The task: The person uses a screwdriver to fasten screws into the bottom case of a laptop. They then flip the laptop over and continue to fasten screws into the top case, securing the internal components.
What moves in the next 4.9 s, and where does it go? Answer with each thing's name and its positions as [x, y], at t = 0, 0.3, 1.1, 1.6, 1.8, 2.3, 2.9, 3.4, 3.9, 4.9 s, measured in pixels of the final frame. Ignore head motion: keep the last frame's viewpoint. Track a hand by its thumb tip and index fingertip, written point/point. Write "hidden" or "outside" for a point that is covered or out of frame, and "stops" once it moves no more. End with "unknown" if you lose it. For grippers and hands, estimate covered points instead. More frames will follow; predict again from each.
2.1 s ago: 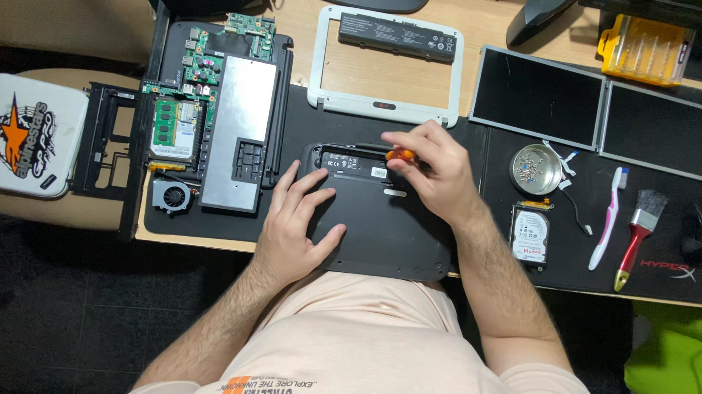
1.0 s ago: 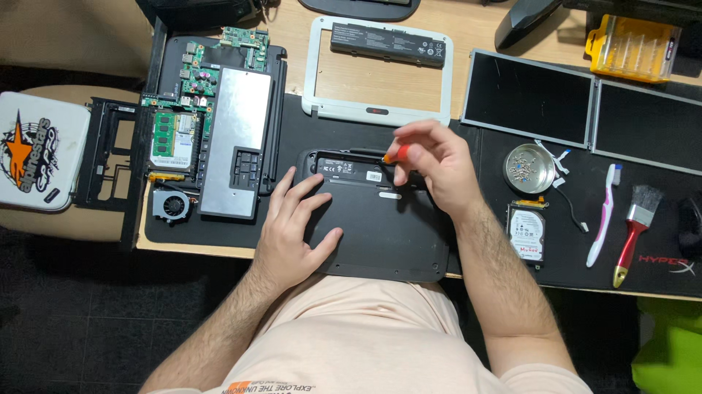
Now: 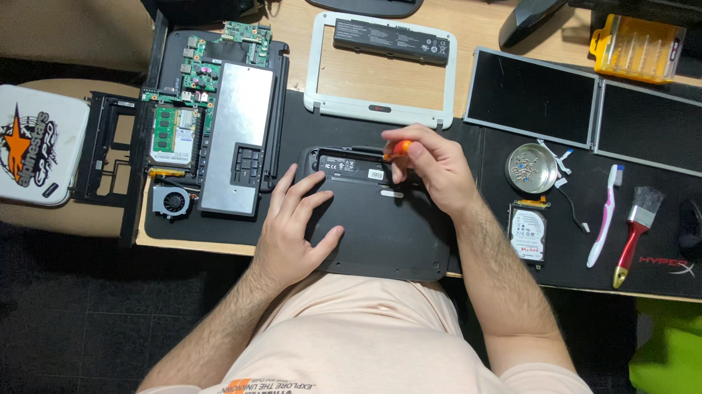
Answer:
orange and red screwdriver: [396, 150] [396, 153] [399, 148] [410, 145] [401, 147] [401, 149] [400, 151] [424, 152] [566, 161] [369, 147]
right hand: [406, 145]/[388, 138] [403, 152]/[391, 147] [412, 141]/[386, 130] [425, 139]/[404, 129] [402, 150]/[388, 139] [401, 154]/[386, 143] [398, 157]/[384, 146] [451, 144]/[420, 138] [544, 156]/[544, 159] [370, 162]/[365, 131]

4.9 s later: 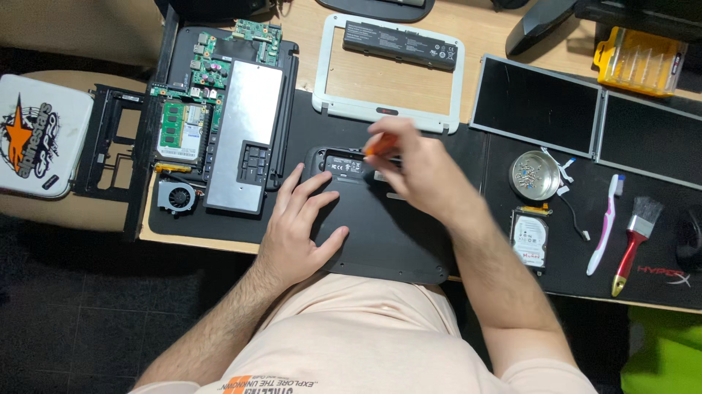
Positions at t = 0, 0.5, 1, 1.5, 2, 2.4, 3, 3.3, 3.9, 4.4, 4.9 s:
orange and red screwdriver: [377, 147] [365, 147] [359, 150] [358, 153] [365, 162] [367, 156] [370, 158] [371, 156] [367, 154] [371, 156] [371, 160]
right hand: [378, 162]/[374, 130] [362, 151]/[367, 136] [356, 156]/[361, 150] [367, 157]/[351, 141] [364, 169]/[357, 155] [372, 154]/[358, 153] [371, 166]/[365, 151] [377, 150]/[362, 144] [381, 147]/[366, 150] [381, 149]/[368, 135] [372, 163]/[367, 151]

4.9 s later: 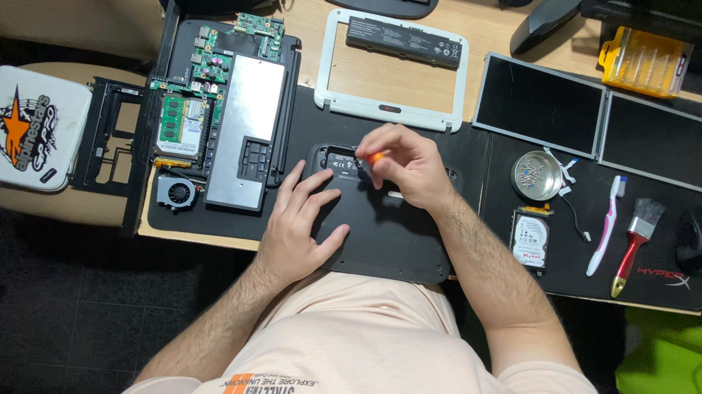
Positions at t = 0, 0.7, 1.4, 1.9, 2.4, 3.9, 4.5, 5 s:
orange and red screwdriver: [373, 159] [372, 153] [396, 151] [588, 170] [603, 171] [455, 254] [432, 247] [434, 246]
dark gray laptop: [378, 213] [378, 213] [378, 213] [378, 213] [378, 213] [384, 187] stops
left hand: [347, 226]/[340, 192] [346, 226]/[339, 192] [347, 226]/[339, 193] [344, 226]/[338, 196] [347, 225]/[339, 195] [360, 245]/[349, 201] stops
right hand: [374, 162]/[369, 150] [374, 159]/[370, 143] [388, 162]/[386, 138] [590, 159]/[599, 170] [587, 162]/[594, 168] [435, 259]/[475, 234] [420, 251]/[444, 247] [421, 250]/[449, 243]

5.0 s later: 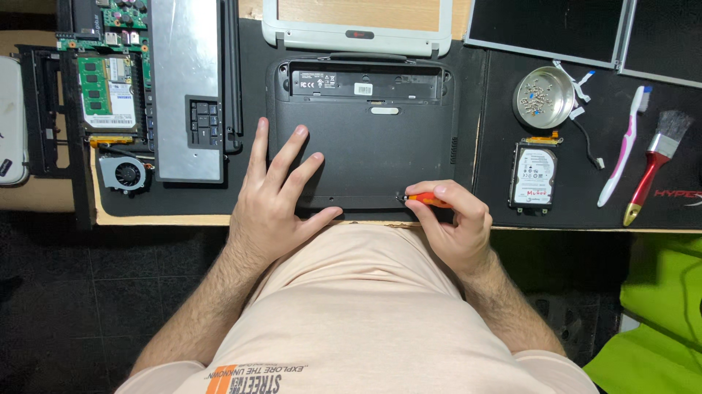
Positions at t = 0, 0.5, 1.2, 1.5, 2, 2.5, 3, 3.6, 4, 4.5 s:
orange and red screwdriver: [423, 198] [418, 200] [419, 209] [422, 206] [424, 212] [417, 210] [422, 209] [419, 207] [423, 204] [425, 207]
right hand: [409, 203]/[439, 194] [407, 204]/[428, 197] [428, 227]/[434, 205] [443, 211]/[427, 192] [433, 233]/[437, 208] [432, 216]/[413, 214] [450, 210]/[420, 196] [442, 212]/[420, 208] [448, 204]/[414, 194] [435, 223]/[441, 200]

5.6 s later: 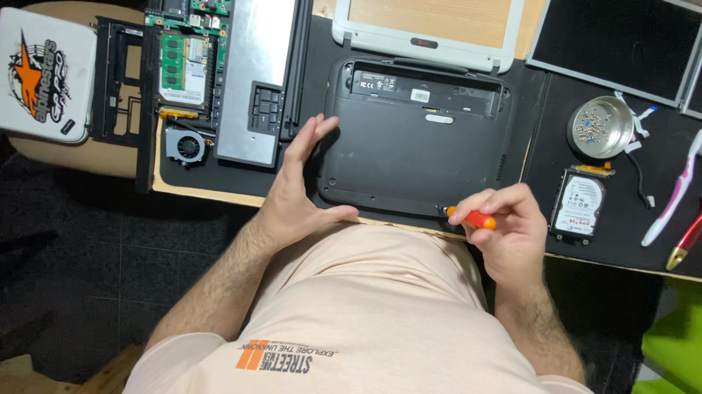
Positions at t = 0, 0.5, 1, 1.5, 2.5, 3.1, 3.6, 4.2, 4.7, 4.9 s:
orange and red screwdriver: [467, 217] [467, 214] [470, 211] [482, 209] [678, 141] [558, 155] [572, 199] [570, 226] [571, 219] [566, 214]
dark gray laptop: [414, 140] [414, 140] [414, 140] [414, 140] [414, 140] [415, 140] [427, 160] [419, 169] [414, 162] [414, 161]
left hand: [361, 214]/[313, 115] [363, 210]/[336, 126] [366, 208]/[351, 141] [367, 205]/[358, 149] [366, 202]/[355, 158] [361, 179]/[332, 117] [341, 193]/[322, 158] [320, 180]/[306, 163] [318, 172]/[307, 157] [325, 177]/[310, 157]
right hand: [477, 234]/[484, 210] [490, 218]/[461, 206] [500, 217]/[467, 187] [506, 218]/[484, 198] [654, 126]/[654, 135] [503, 164]/[533, 173] [500, 202]/[545, 210] [496, 215]/[541, 229] [508, 205]/[540, 225] [503, 200]/[537, 219]

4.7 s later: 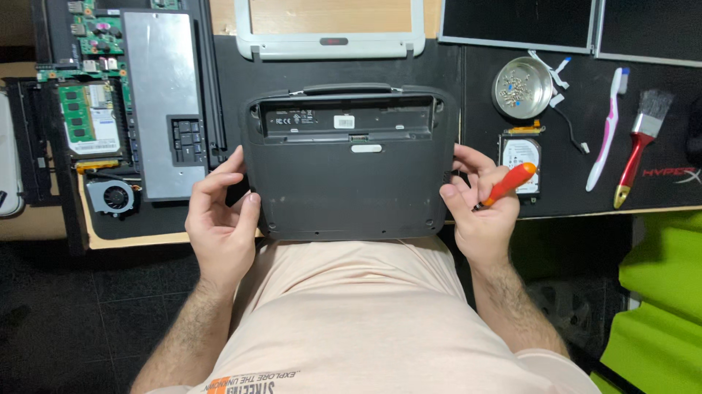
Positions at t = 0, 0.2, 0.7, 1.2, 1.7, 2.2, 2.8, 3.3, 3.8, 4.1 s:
orange and red screwdriver: [505, 186] [499, 182] [481, 173] [426, 177] [481, 159] [547, 138] [507, 174] [501, 163] [500, 160] [490, 164]
dark gray laptop: [348, 163] [347, 162] [342, 169] [323, 181] [445, 162] [431, 160] [361, 177] [358, 175] [355, 160] [352, 132]
left hand: [255, 194]/[238, 181] [263, 197]/[241, 181] [257, 210]/[232, 168] [245, 328]/[253, 182] [391, 253]/[397, 170] [374, 256]/[377, 180] [294, 256]/[300, 220] [292, 270]/[287, 207] [193, 100]/[263, 88] outside/[223, 15]
right hand: [446, 184]/[479, 197] [441, 181]/[475, 192] [426, 183]/[460, 187] [382, 202]/[413, 195] [431, 176]/[430, 160] [521, 168]/[522, 164] [454, 184]/[482, 183] [485, 167]/[483, 176] [474, 176]/[477, 178] [456, 184]/[472, 185]

